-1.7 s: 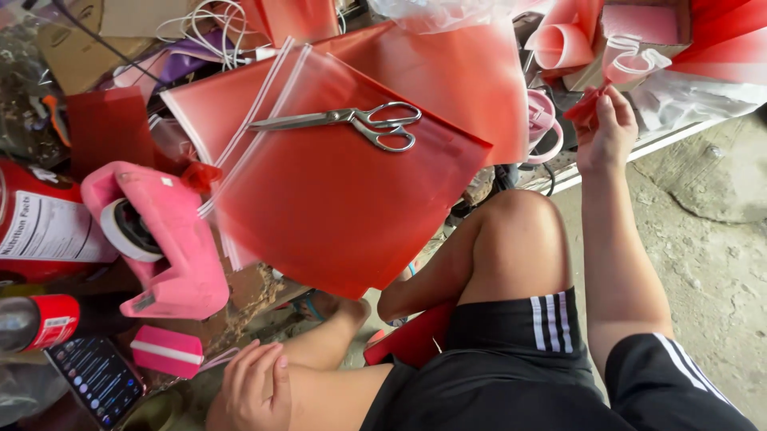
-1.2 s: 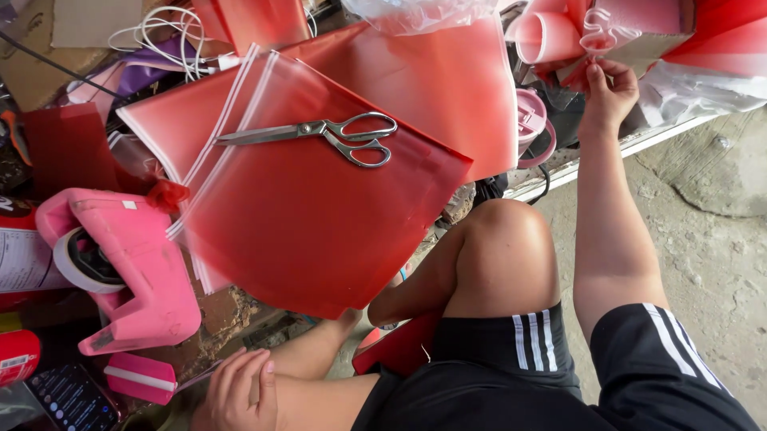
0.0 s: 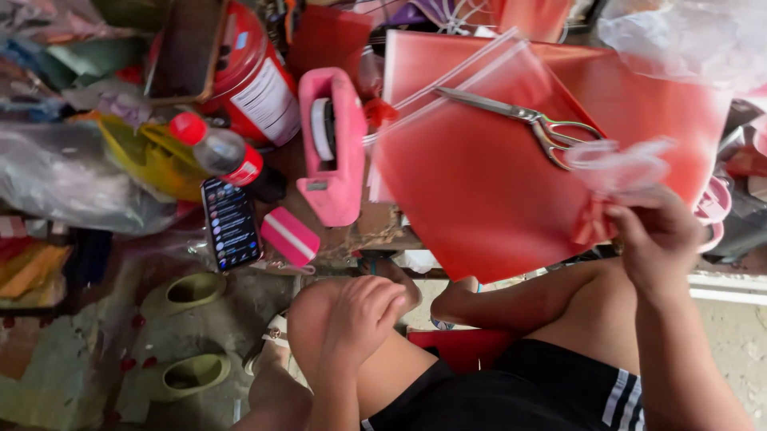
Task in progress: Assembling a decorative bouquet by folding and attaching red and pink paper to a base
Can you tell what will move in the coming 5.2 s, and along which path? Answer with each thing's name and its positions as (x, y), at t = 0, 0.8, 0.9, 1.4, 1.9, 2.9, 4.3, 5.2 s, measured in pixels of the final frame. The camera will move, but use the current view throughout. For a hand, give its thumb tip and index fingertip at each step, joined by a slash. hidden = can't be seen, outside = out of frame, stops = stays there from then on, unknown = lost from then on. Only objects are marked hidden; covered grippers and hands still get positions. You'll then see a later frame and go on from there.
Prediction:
small pleated red and white paper ruffle: (605, 192) (375, 50) (367, 46) (364, 47) (387, 51) (428, 91) stops
rectangular red paper strip: (330, 42) (330, 42) (330, 42) (330, 35) (335, 6) (434, 275) (427, 284) (484, 240)
left hand: (398, 298)/(401, 293) (402, 313)/(401, 302) (403, 313)/(404, 300) (400, 305)/(401, 293) (405, 302)/(408, 290) (449, 308)/(394, 234) (418, 279)/(413, 264) (383, 267)/(375, 255)
right hand: (614, 202)/(618, 201) (389, 52)/(382, 54) (366, 41)/(369, 42) (341, 55)/(372, 23) outside (467, 286)/(464, 283) (441, 279)/(446, 269) (582, 233)/(592, 212)

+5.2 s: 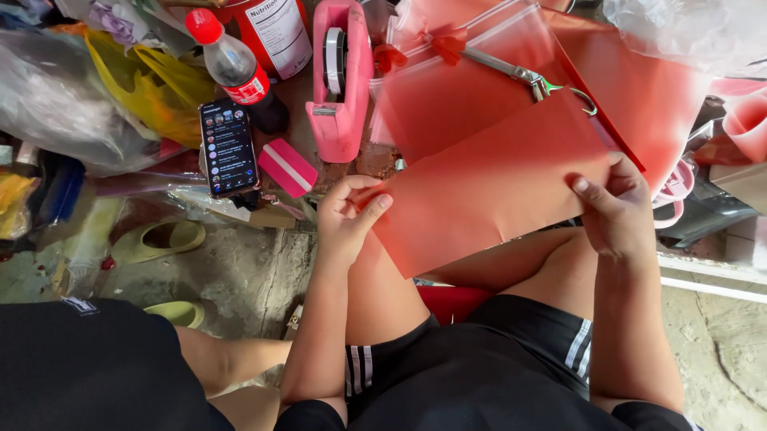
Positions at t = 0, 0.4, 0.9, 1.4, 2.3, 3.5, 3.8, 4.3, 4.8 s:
rectangular red paper strip: (485, 182) (498, 166) (500, 163) (492, 147) (481, 145) (529, 178) (589, 271) (633, 277) (571, 327)
cardboard bouquet base with red paper cones: (745, 182) (745, 182) (745, 182) (745, 182) (745, 182) (745, 182) (745, 182) outside outside
left hand: (387, 198)/(380, 186) (433, 239)/(437, 242) (474, 211)/(472, 212) (426, 222)/(407, 186) (425, 219)/(395, 156) (526, 264)/(520, 200) (574, 280)/(561, 221) (617, 298)/(591, 285) (560, 334)/(553, 295)
right hand: (577, 181)/(589, 162) (565, 121)/(573, 101) (560, 166)/(549, 155) (485, 178)/(487, 154) (485, 176)/(488, 152) (539, 250)/(553, 220) (637, 281)/(649, 264) outside outside/(761, 237)

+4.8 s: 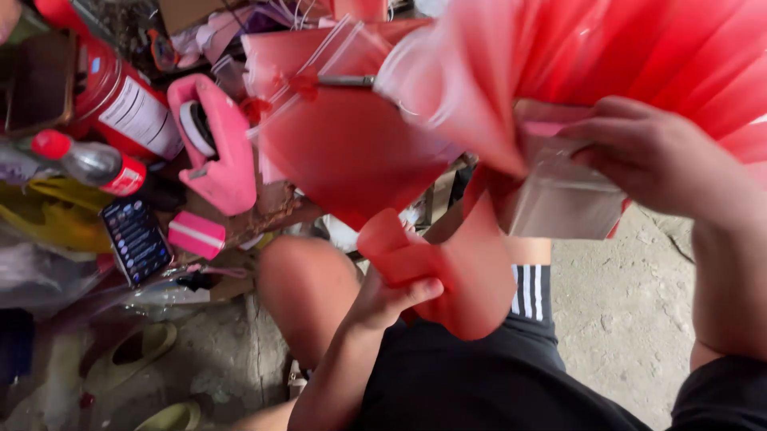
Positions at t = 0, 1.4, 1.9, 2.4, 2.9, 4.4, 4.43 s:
rectangular red paper strip: (446, 273) (469, 296) (469, 299) (493, 300) (502, 310) stops
cardboard bouquet base with red paper cones: (566, 174) (488, 259) (479, 261) (483, 260) (488, 260) (478, 264) (478, 263)
left hand: (437, 282)/(426, 253) (428, 306)/(410, 282) (445, 311)/(418, 286) (458, 302)/(427, 269) (463, 308)/(431, 274) (422, 302)/(421, 289) (422, 301)/(421, 288)
right hand: (584, 157)/(557, 140) (515, 298)/(514, 294) (514, 301)/(513, 298) (523, 310)/(523, 300) (539, 309)/(566, 274) (576, 319)/(560, 283) (575, 317)/(560, 282)

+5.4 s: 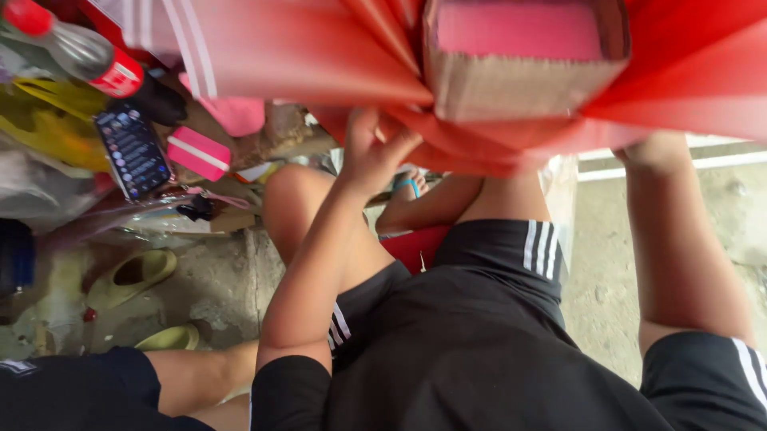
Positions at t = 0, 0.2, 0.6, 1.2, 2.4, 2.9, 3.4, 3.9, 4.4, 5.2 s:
rectangular red paper strip: (491, 144) (467, 69) (400, 82) (420, 87) (459, 96) (486, 84) (473, 80) (564, 147) (534, 146) (377, 46)
cardboard bouquet base with red paper cones: (521, 66) outside outside (413, 8) outside outside outside (521, 39) (546, 81) outside
clear cellophane wrapper: (561, 210) (550, 159) (532, 142) (577, 95) hidden hidden hidden hidden hidden hidden
left hand: (425, 130)/(416, 107) (397, 56)/(386, 36) (371, 46)/outside (385, 51)/(335, 16) (328, 40)/(317, 23) (358, 32)/(333, 11) (358, 28)/(332, 2) (448, 55)/(439, 21) (458, 80)/(448, 52) (298, 22)/(285, 14)
right hand: (580, 106)/(579, 92) (543, 33)/(545, 20) (466, 14)/(478, 7) (497, 34)/outside unknown

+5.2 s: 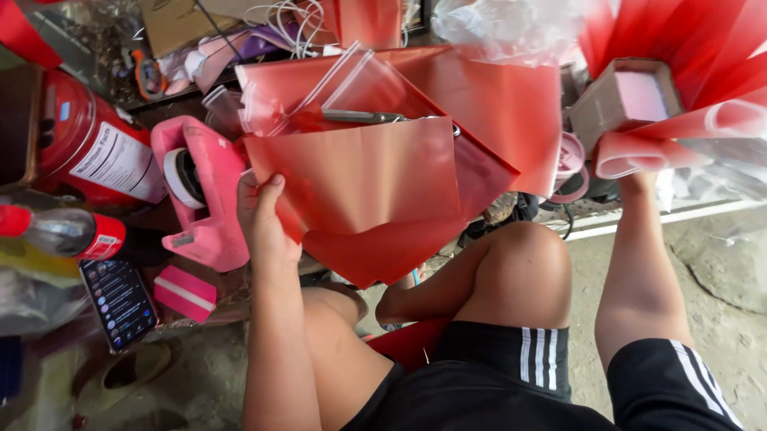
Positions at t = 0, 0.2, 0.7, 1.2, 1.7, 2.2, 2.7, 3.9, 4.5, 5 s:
rectangular red paper strip: (360, 177) (344, 175) (378, 170) (378, 170) (378, 170) (378, 170) (378, 170) (378, 170) (376, 207) (383, 217)
cardboard bouquet base with red paper cones: (626, 102) (621, 96) (620, 97) (620, 97) (610, 94) (599, 73) (584, 86) stops
left hand: (279, 181)/(266, 174) (272, 184)/(252, 180) (312, 182)/(284, 166) (312, 185)/(293, 175) (300, 180)/(287, 176) (317, 173)/(305, 169) (315, 178)/(307, 170) (333, 255)/(327, 232) (313, 238)/(306, 223) (329, 226)/(326, 209)
right hand: (626, 136)/(694, 137) (629, 136)/(694, 142) (596, 209)/(622, 201) (592, 198)/(615, 193) (594, 141)/(634, 141) (613, 113)/(662, 110) (601, 172)/(635, 161) (423, 215)/(418, 188) (412, 214)/(392, 174) (411, 219)/(403, 177)

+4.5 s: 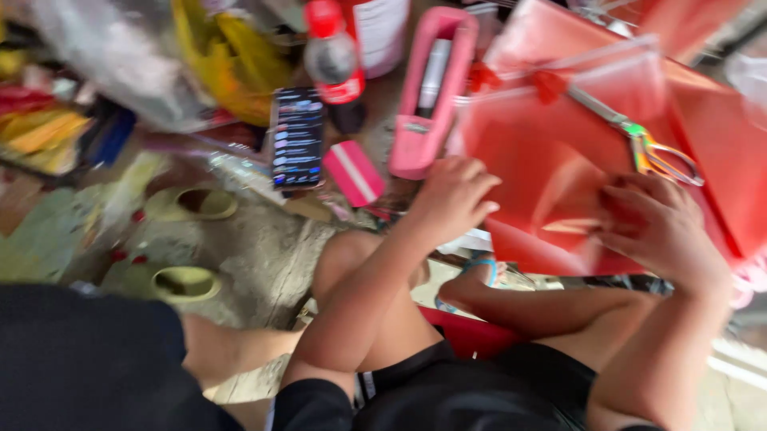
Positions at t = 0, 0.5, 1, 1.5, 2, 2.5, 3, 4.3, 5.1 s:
small pleated red and white paper ruffle: (543, 79) (543, 79) (543, 79) (543, 79) (543, 79) (543, 79) (543, 79) (543, 79) (518, 55)
rectangular red paper strip: (563, 210) (562, 224) (568, 224) (545, 208) stops
left hand: (497, 202)/(499, 184) (525, 202)/(528, 183) (519, 212)/(524, 174) (513, 218)/(528, 177) (515, 220)/(527, 178) (511, 222)/(524, 177) (514, 217)/(526, 174) (518, 230)/(526, 195) (509, 246)/(517, 208)
right hand: (602, 240)/(610, 189) (608, 245)/(628, 200) (640, 229)/(660, 229) outside outside outside outside (570, 243)/(586, 214) (524, 76)/(544, 51)

